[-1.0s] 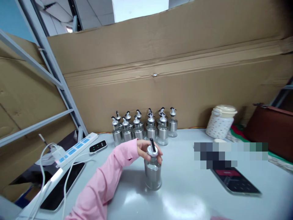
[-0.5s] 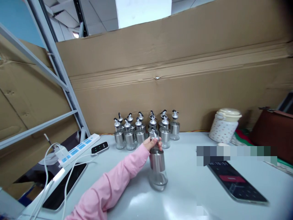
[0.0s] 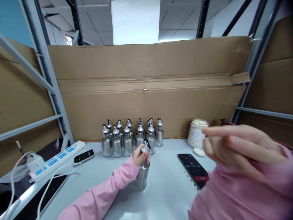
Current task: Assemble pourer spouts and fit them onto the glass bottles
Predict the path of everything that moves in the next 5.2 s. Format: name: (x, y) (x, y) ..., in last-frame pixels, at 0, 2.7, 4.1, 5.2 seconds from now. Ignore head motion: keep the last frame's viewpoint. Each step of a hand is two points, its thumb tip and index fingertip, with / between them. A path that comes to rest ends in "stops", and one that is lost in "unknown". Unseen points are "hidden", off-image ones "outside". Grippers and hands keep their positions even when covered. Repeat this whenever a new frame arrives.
glass bottle with steel sleeve: (141, 172) (158, 143) stops
silver pourer spout: (146, 148) hidden (138, 181) (137, 189)
black spout lever: (147, 143) hidden hidden (145, 166)
left hand: (147, 153)/(146, 153) outside (142, 185)/(134, 187) (143, 199)/(135, 189)
right hand: (219, 143)/(194, 136) (160, 127)/(160, 124) (147, 166)/(151, 170) (139, 180)/(144, 187)

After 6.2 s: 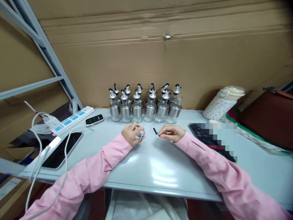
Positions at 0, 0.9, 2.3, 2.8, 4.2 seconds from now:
silver pourer spout: (141, 134) (140, 140) (140, 144) stops
black round spout stopper: hidden (138, 137) (138, 142) (136, 143) (135, 128)
left hand: (143, 136)/(142, 130) (146, 139)/(141, 135) (138, 135)/(137, 143) (137, 141)/(136, 146) (134, 129)/(137, 126)
right hand: (160, 136)/(159, 136) (146, 152)/(148, 146) (139, 146)/(146, 153) (144, 142)/(148, 153) (142, 147)/(139, 140)

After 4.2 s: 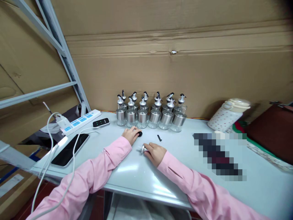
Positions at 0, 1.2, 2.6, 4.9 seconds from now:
glass bottle with steel sleeve: (166, 119) (166, 118) (157, 161) (156, 160)
silver pourer spout: (144, 149) (143, 147) (137, 145) (137, 145)
silver pourer spout: (171, 104) (171, 103) (163, 147) (161, 145)
left hand: (138, 134)/(141, 131) (139, 149)/(146, 148) (161, 177)/(164, 158) (161, 180)/(162, 161)
right hand: (145, 152)/(143, 146) (166, 106)/(174, 101) (157, 130)/(172, 151) (169, 119)/(180, 138)

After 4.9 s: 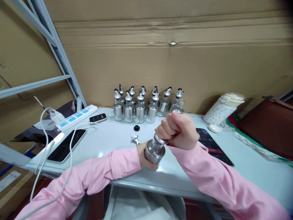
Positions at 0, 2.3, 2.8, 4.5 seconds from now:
glass bottle with steel sleeve: (154, 153) (158, 156) (164, 115) (164, 112)
silver pourer spout: (160, 138) hidden hidden (151, 140)
left hand: (158, 172)/(159, 154) (157, 181)/(162, 143) (159, 159)/(158, 144) (151, 144)/(149, 152)
right hand: (168, 112)/(178, 132) (155, 148)/(158, 141) (162, 102)/(170, 103) (151, 149)/(147, 135)

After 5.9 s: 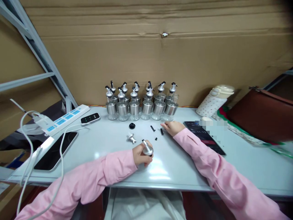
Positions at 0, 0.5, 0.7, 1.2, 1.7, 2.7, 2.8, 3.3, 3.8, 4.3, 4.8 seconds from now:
small black spout tip: (143, 141) (142, 138) (142, 138) (142, 139) (142, 139) (143, 138) (142, 139) (150, 141) hidden hidden hidden
left hand: (155, 161)/(150, 150) (151, 158)/(149, 148) (151, 158)/(148, 147) (151, 157)/(149, 147) (152, 157)/(149, 147) (151, 159)/(150, 148) (150, 160)/(151, 150) (147, 161)/(152, 158) (157, 164)/(151, 159) (159, 170)/(153, 163) (150, 149)/(154, 151)
right hand: (162, 125)/(165, 129) (162, 134)/(159, 129) (166, 134)/(160, 129) (163, 131)/(160, 131) (159, 131)/(155, 130) (157, 128)/(159, 129) (159, 122)/(161, 126) (150, 142)/(146, 144) (149, 139)/(156, 147) (149, 142)/(159, 148) (151, 134)/(155, 143)

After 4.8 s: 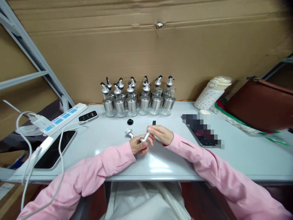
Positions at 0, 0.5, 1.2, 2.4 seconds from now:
left hand: (147, 143)/(151, 145) (143, 138)/(149, 145) (150, 146)/(150, 148) (151, 149)/(150, 145)
right hand: (147, 129)/(153, 137) (148, 128)/(150, 136) (147, 133)/(159, 136) (159, 133)/(158, 131)

